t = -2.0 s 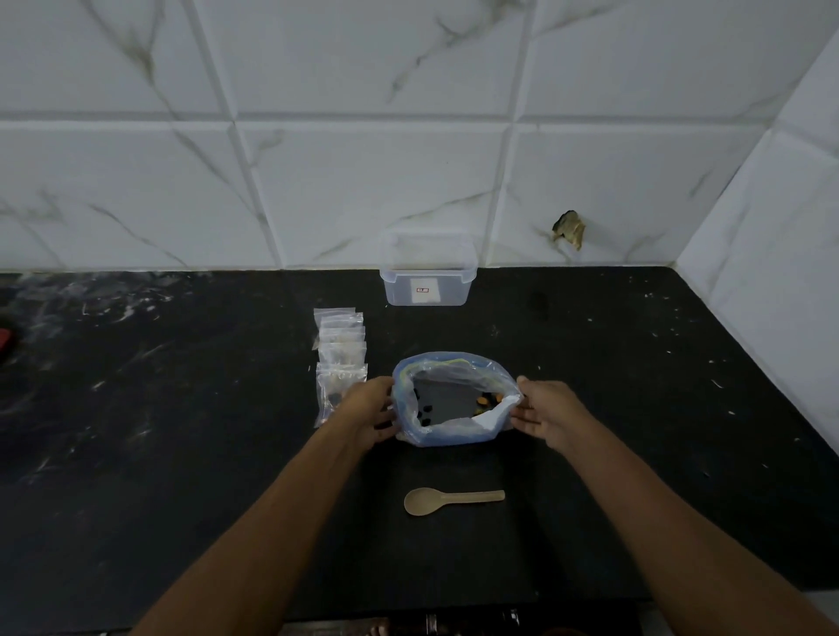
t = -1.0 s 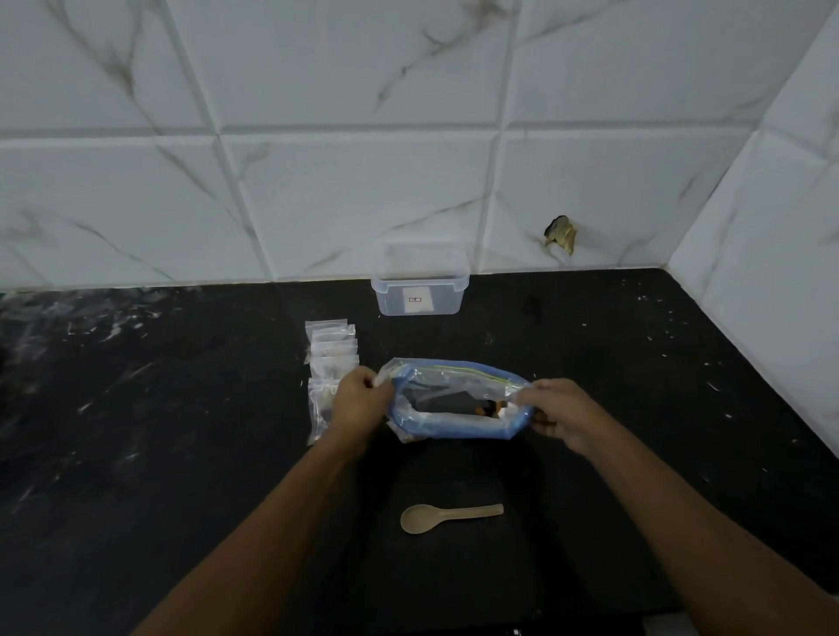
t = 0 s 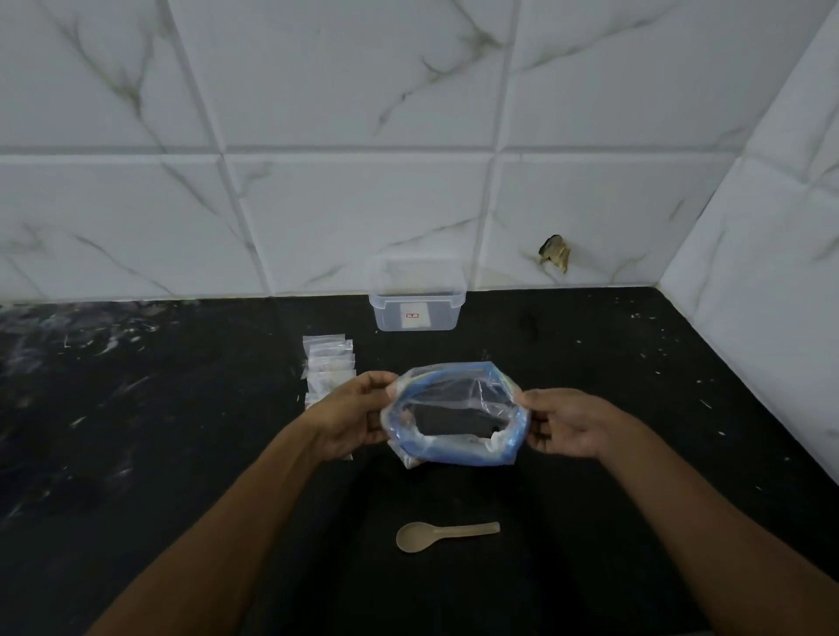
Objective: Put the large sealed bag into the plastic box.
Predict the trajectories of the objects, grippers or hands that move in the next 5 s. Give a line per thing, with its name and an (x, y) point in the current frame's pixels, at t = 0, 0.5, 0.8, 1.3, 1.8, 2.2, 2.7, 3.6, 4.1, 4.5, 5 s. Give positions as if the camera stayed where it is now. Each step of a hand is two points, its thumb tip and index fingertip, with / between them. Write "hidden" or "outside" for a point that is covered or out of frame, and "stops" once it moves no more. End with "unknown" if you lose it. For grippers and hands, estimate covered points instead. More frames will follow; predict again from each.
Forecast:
large blue-zip bag of nuts: (455, 417) (458, 414) (459, 398) (454, 394) (455, 392) (452, 403) (459, 397) (464, 393) (449, 384) (456, 395) (462, 395)
left hand: (397, 395)/(405, 386) (390, 390)/(389, 389) (395, 393)/(405, 386) (389, 385)/(382, 381) (390, 370)/(388, 377) (383, 363)/(379, 371) (378, 374)/(378, 369) (378, 366)/(386, 360) (373, 345)/(381, 344) (394, 354)/(404, 357) (382, 360)/(388, 360)
right hand: (511, 403)/(506, 404) (526, 383)/(530, 382) (517, 396)/(512, 384) (523, 391)/(525, 392) (520, 387)/(530, 390) (524, 375)/(530, 383) (539, 383)/(529, 372) (559, 367)/(556, 367) (551, 357)/(545, 351) (451, 363)/(441, 363) (531, 363)/(538, 371)

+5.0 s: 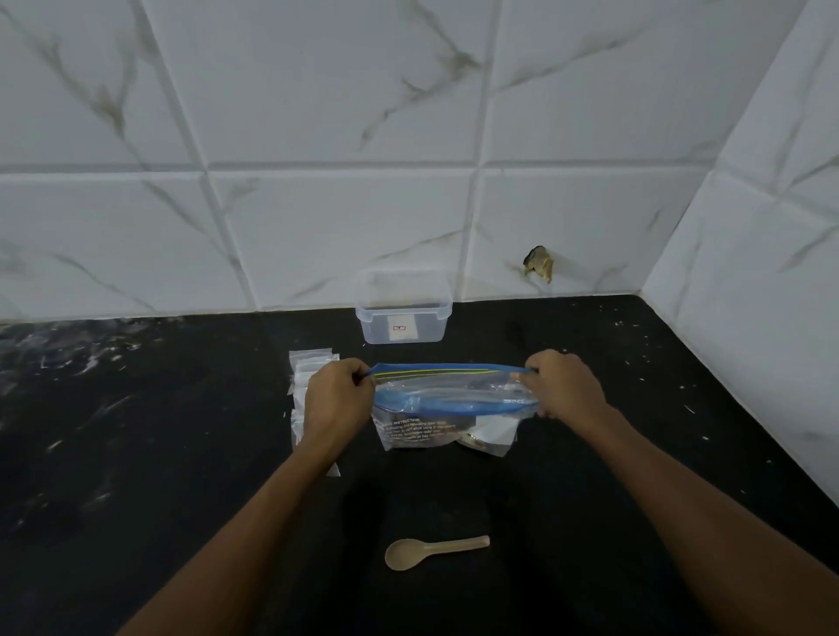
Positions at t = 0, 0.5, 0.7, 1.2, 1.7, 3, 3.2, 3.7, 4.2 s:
large blue-zip bag of nuts: (450, 408) (437, 401) (436, 400) (437, 407) (467, 401) (448, 397) (450, 394) (451, 386) (458, 380)
left hand: (368, 375)/(374, 375) (493, 407)/(494, 381) (494, 383)/(486, 386) (527, 375)/(518, 384) (494, 320)/(486, 330) (390, 424)/(388, 431) (391, 418)/(389, 417) (392, 336)/(383, 281) (374, 326)/(362, 319)
right hand: (517, 374)/(524, 382) (514, 375)/(506, 379) (533, 398)/(519, 386) (504, 433)/(503, 431) (517, 455)/(520, 454) (384, 278)/(384, 290) (391, 286)/(388, 292) (522, 375)/(507, 349) (565, 347)/(594, 343)

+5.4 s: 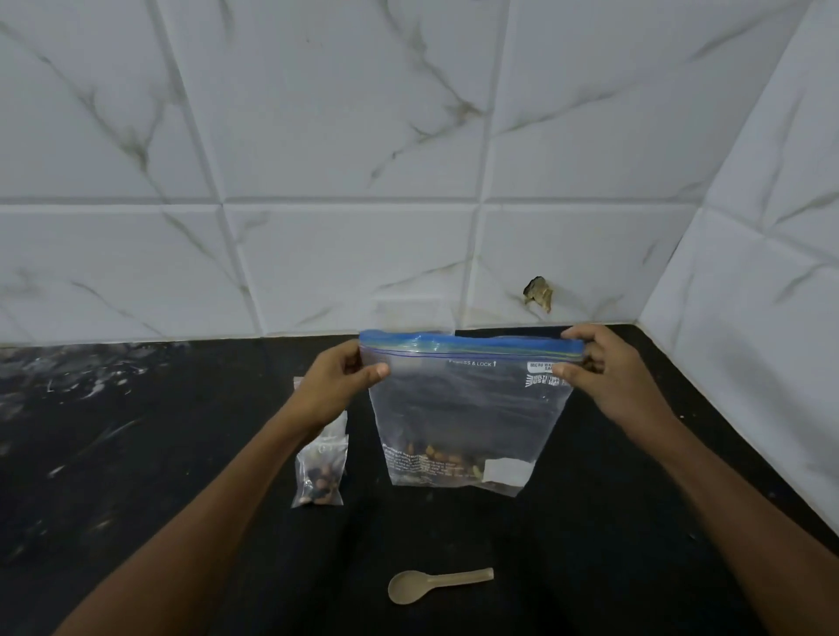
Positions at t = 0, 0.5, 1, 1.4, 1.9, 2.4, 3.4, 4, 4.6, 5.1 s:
large blue-zip bag of nuts: (464, 412) (465, 406) (458, 431) (456, 455) (460, 459) (530, 444) (537, 463) stops
clear plastic box: (412, 330) (412, 330) (412, 330) (412, 330) (412, 330) (412, 330) (412, 330) (406, 329) (409, 375) (413, 404)
left hand: (386, 368)/(392, 348) (377, 375)/(386, 380) (380, 393)/(372, 374) (385, 429)/(382, 417) (387, 443)/(392, 437) (453, 424)/(454, 425) (371, 360)/(376, 341) (365, 314)/(370, 322) (353, 362)/(367, 365) (357, 400)/(371, 405)
right hand: (551, 369)/(560, 335) (549, 388)/(544, 387) (549, 402)/(556, 381) (530, 440)/(532, 422) (532, 445)/(533, 438) (610, 431)/(611, 424) (558, 321)/(558, 308) (438, 290)/(437, 312) (458, 326)/(453, 365) (461, 351)/(458, 392)

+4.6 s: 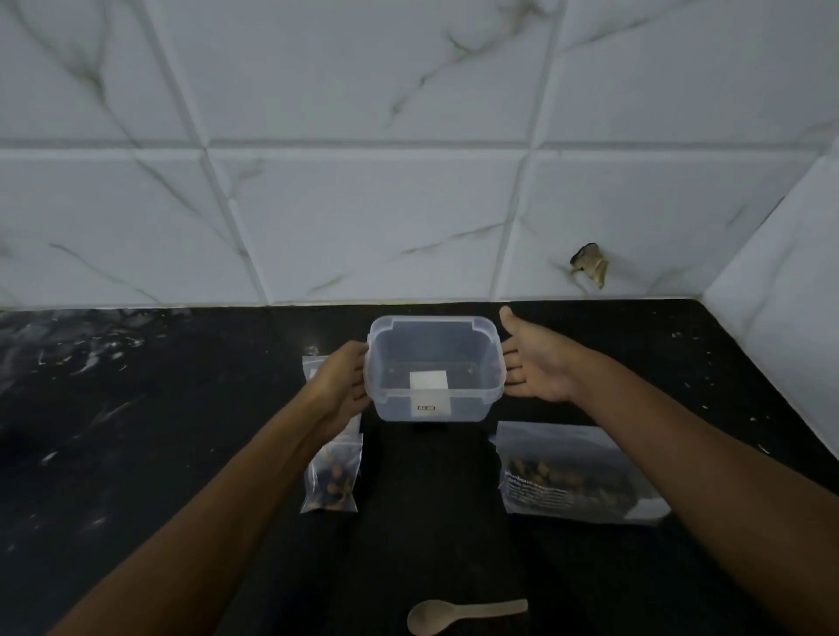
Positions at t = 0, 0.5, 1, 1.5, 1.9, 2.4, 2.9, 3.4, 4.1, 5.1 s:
large blue-zip bag of nuts: (574, 475) (574, 475) (574, 475) (592, 480) (584, 474) (579, 381) (438, 361) (430, 364) (437, 374) (441, 380)
clear plastic box: (434, 368) (439, 404) stops
left hand: (368, 354)/(385, 357) (372, 399)/(389, 402) (442, 416)/(433, 381) (510, 458)/(507, 442) (507, 460)/(513, 455) (474, 364)/(484, 367) (353, 356)/(360, 356) (367, 356)/(356, 337) (399, 374)/(375, 335) (419, 387)/(405, 348)
right hand: (496, 312)/(487, 354) (499, 345)/(492, 388) (593, 342)/(588, 347) (712, 487)/(686, 421) (661, 476)/(661, 461) (694, 367)/(692, 349) (512, 339)/(510, 334) (490, 360)/(489, 346) (498, 358)/(499, 350) (463, 361)/(480, 362)

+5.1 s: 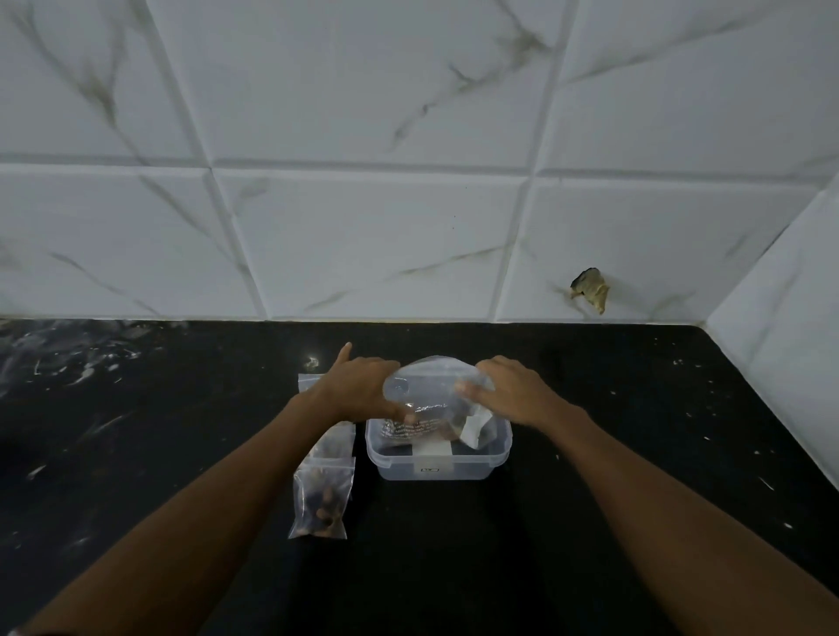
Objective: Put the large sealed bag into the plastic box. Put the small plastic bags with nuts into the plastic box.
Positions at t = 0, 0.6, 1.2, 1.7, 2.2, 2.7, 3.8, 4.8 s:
small bag of nuts: (323, 498) (323, 498) (323, 498) (323, 498) (323, 498) (318, 504) (463, 429) (459, 432)
left hand: (414, 410)/(402, 369) (398, 404)/(401, 378) (399, 393)/(403, 379) (399, 396)/(395, 350) (295, 462)/(287, 440) (297, 534)/(317, 529) (460, 402)/(466, 409) (350, 387)/(368, 382)
right hand: (460, 385)/(477, 386) (460, 402)/(476, 373) (461, 398)/(476, 375) (465, 398)/(478, 353) (359, 477)/(352, 476) (329, 513)/(331, 509) (466, 429)/(468, 427) (417, 410)/(404, 398)

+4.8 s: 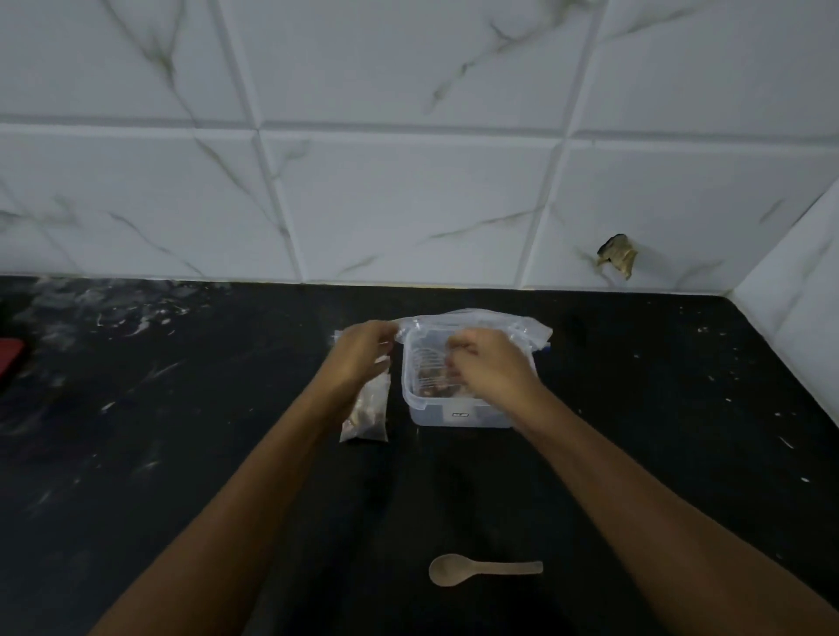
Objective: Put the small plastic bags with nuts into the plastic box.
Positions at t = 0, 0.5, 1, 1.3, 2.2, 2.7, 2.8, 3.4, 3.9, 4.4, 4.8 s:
small bag of nuts: (367, 412) (360, 400) (355, 383) (444, 324) (482, 375) (477, 381) (477, 381) (477, 381) (477, 381) (477, 381) hidden
small bag of nuts: (361, 374) (361, 374) (361, 374) (361, 374) (361, 374) (361, 374) (361, 374) (355, 384) (344, 379) (440, 325) (464, 366)
left hand: (390, 331)/(407, 328) (345, 420)/(363, 416) (339, 388)/(364, 387) (424, 318)/(446, 322) (477, 348)/(482, 375) (434, 324)/(451, 347) (394, 317)/(417, 332) (335, 381)/(353, 386) (331, 391)/(353, 399) (420, 303)/(459, 322) (447, 321)/(459, 347)
right hand: (453, 353)/(440, 344) (363, 424)/(379, 408) (343, 399)/(338, 403) (445, 323)/(440, 328) (476, 376)/(475, 379) (481, 338)/(486, 333) (466, 327)/(462, 315) (360, 401)/(363, 393) (326, 392)/(344, 384) (434, 306)/(424, 322) (476, 359)/(474, 362)

